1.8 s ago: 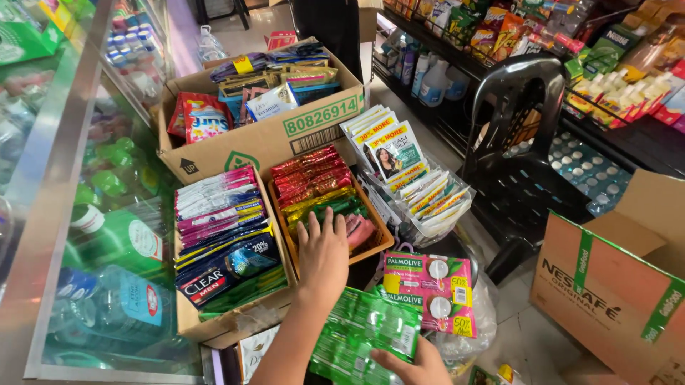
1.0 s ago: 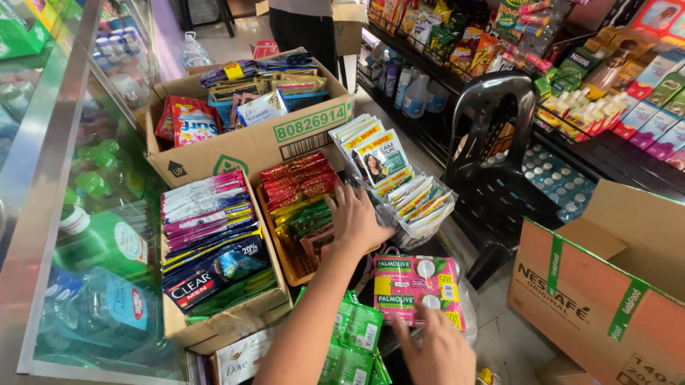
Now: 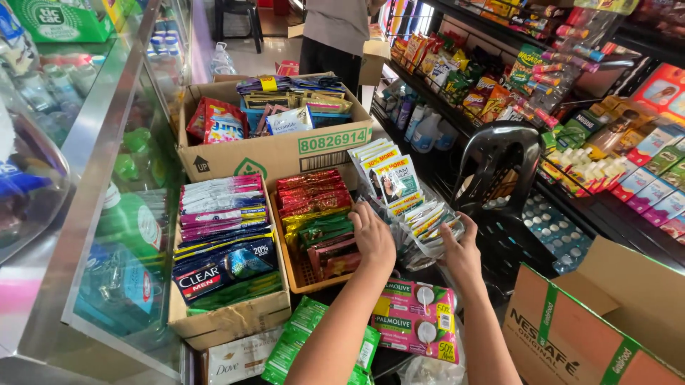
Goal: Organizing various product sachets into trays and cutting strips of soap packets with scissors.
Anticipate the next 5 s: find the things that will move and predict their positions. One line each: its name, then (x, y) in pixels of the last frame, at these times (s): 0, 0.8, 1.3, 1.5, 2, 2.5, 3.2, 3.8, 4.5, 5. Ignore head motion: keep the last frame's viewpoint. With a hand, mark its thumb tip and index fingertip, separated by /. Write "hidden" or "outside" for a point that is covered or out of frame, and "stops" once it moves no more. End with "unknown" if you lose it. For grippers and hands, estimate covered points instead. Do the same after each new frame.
bunch of Cream Silk sachets: (381, 217) (370, 203) (385, 223) (412, 265) (438, 314) (432, 318) (376, 219) (389, 172) (391, 176) (392, 187)
left hand: (379, 227)/(362, 213) (371, 215)/(362, 219) (355, 226)/(352, 219) (375, 263)/(371, 253) (419, 311)/(428, 291) (422, 305)/(432, 289) (366, 227)/(363, 222) (385, 180)/(360, 165) (380, 167)/(349, 163) (333, 338)/(336, 312)
right hand: (442, 226)/(458, 216) (440, 227)/(458, 216) (453, 222)/(464, 213) (493, 256)/(449, 239) (425, 327)/(433, 300) (419, 335)/(438, 307) (365, 288)/(375, 248) (389, 191)/(394, 175) (406, 155)/(411, 146) (367, 324)/(372, 304)

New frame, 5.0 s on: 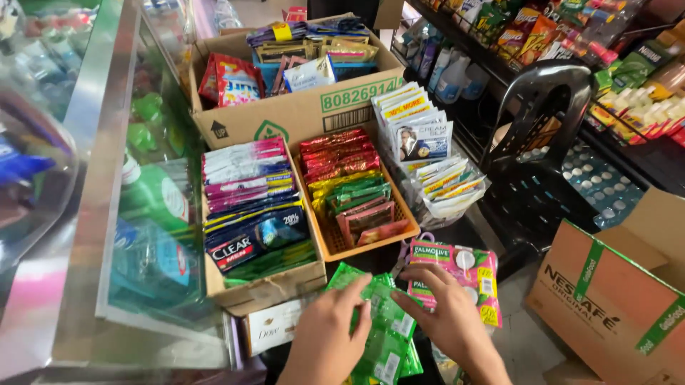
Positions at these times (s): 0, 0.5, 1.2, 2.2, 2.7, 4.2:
green Palmolive sachet strip: (377, 319) (355, 340) (357, 341) (353, 310) (405, 374) (367, 341)
lilac-handled scissors: (410, 248) (410, 248) (410, 248) (410, 248) (418, 246) (465, 174)
pink Palmolive sachet pack: (458, 278) (458, 278) (458, 278) (458, 278) (458, 278) (431, 236)
left hand: (369, 304)/(370, 277) (373, 350)/(368, 323) (375, 354)/(369, 328) (369, 335)/(360, 306) (357, 339)/(365, 319) (324, 323)/(343, 304)
right hand: (403, 289)/(407, 267) (361, 231)/(341, 187) (356, 244)/(344, 234) (414, 248)/(422, 229) (417, 251)/(429, 230) (476, 187)/(490, 186)

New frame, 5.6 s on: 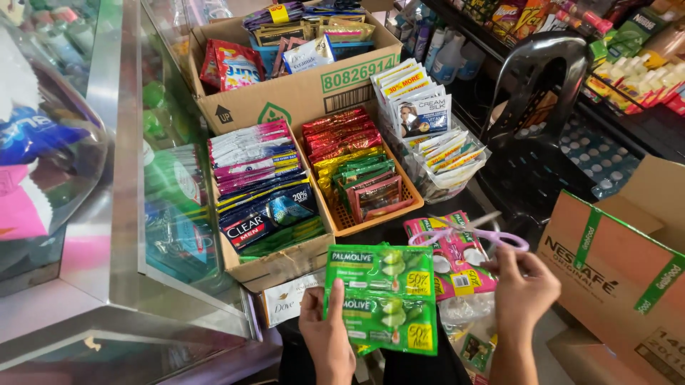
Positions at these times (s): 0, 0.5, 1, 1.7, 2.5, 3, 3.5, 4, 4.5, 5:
green Palmolive sachet strip: (380, 297) (383, 302) (389, 287) (353, 71) (329, 214) (320, 200) (327, 204) (326, 205) (325, 203) (327, 196)
lilac-handled scissors: (476, 232) (445, 230) (423, 217) (422, 229) (471, 256) (437, 265) (398, 275) (354, 286) (349, 276) (357, 268)
left hand: (336, 288)/(333, 298) (350, 294)/(332, 293) (346, 280)/(335, 281) (285, 33)/(276, 34) (275, 234)/(263, 215) (261, 213)/(276, 197) (281, 217)/(294, 205) (281, 212)/(297, 199) (283, 211)/(298, 198) (285, 208)/(298, 195)
right hand: (508, 247)/(501, 252) (443, 242)/(488, 211) (420, 226)/(471, 212) (409, 233)/(465, 214) (471, 281)/(499, 283) unknown

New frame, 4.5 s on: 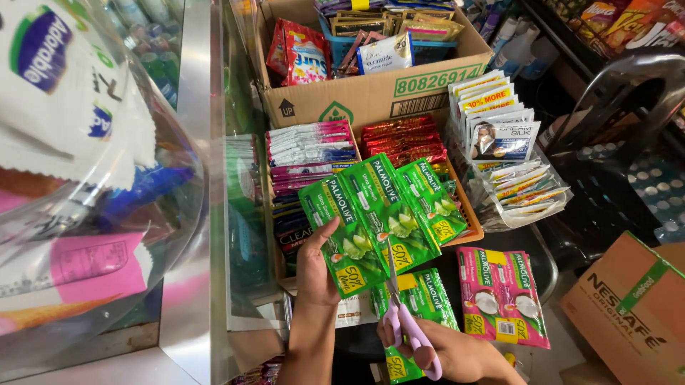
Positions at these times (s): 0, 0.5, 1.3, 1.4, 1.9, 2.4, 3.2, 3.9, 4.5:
lilac-handled scissors: (398, 310) (406, 299) (400, 309) (402, 314) (399, 309) (395, 295) (392, 278) (392, 265) (387, 259)
right hand: (420, 355)/(390, 347) (429, 334)/(395, 327) (428, 354)/(397, 347) (423, 356)/(399, 351) (402, 343)/(412, 353) (397, 329)/(411, 340) (394, 309)/(405, 320) (392, 297)/(404, 308) (387, 285)/(397, 307)

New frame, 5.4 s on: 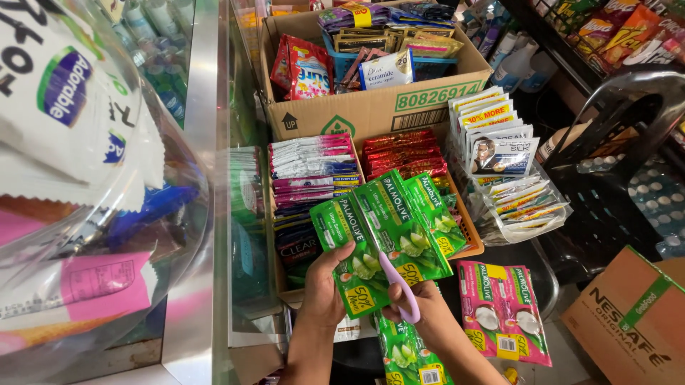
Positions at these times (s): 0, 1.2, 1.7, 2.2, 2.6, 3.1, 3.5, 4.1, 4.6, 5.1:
green Palmolive sachet strip: (391, 235) (418, 229) (418, 229) (422, 228) (439, 221) (456, 203) (418, 218) stops
lilac-handled scissors: (387, 265) (388, 273) (475, 330) (531, 309) (529, 317) (510, 363) (456, 348) (446, 309) stops
single green Palmolive sachet: hidden (332, 242) (324, 220) (316, 200) stops
left hand: (346, 245)/(366, 234) (329, 223)/(347, 201) (337, 165)/(310, 156) (458, 254)/(419, 249) (473, 218)/(460, 212) (430, 205)/(442, 176) (393, 257)/(392, 214) (398, 240)/(396, 209) (400, 245)/(397, 214) (399, 253)/(397, 216)
right hand: (392, 284)/(399, 300) (389, 292)/(392, 309) (475, 367)/(453, 355) (503, 323)/(484, 321) (524, 338)/(493, 342) outside outside/(432, 377) (469, 350)/(427, 335) (458, 348)/(431, 335) (453, 349)/(437, 343)

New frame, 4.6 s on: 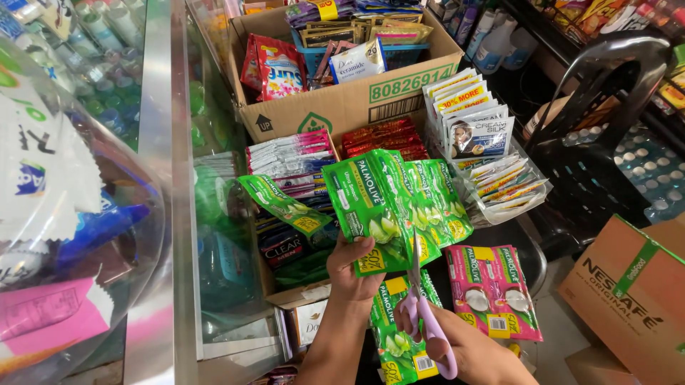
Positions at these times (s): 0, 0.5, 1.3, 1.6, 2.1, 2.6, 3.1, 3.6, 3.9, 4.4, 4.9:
green Palmolive sachet strip: (393, 209) (395, 211) (398, 217) (399, 217) (396, 217) (398, 219) (402, 224) (405, 225) (410, 228) (410, 231) (418, 228)
lilac-handled scissors: (418, 303) (416, 306) (416, 313) (416, 312) (415, 315) (416, 308) (418, 303) (420, 295) (425, 288) (421, 285) (429, 286)
left hand: (369, 242)/(364, 212) (370, 250)/(364, 213) (366, 270)/(369, 224) (368, 272)/(371, 227) (363, 273)/(369, 224) (365, 275)/(371, 228) (367, 281)/(372, 241) (371, 281)/(379, 240) (374, 288)/(383, 240) (375, 292)/(384, 242) (340, 231)/(379, 187)
right hand: (429, 341)/(408, 329) (423, 343)/(413, 337) (442, 355)/(411, 347) (442, 356)/(411, 345) (412, 350)/(408, 351) (415, 341)/(413, 347) (420, 337)/(413, 348) (413, 324)/(417, 338) (421, 316)/(428, 334) (416, 317)/(426, 334) (426, 312)/(438, 324)

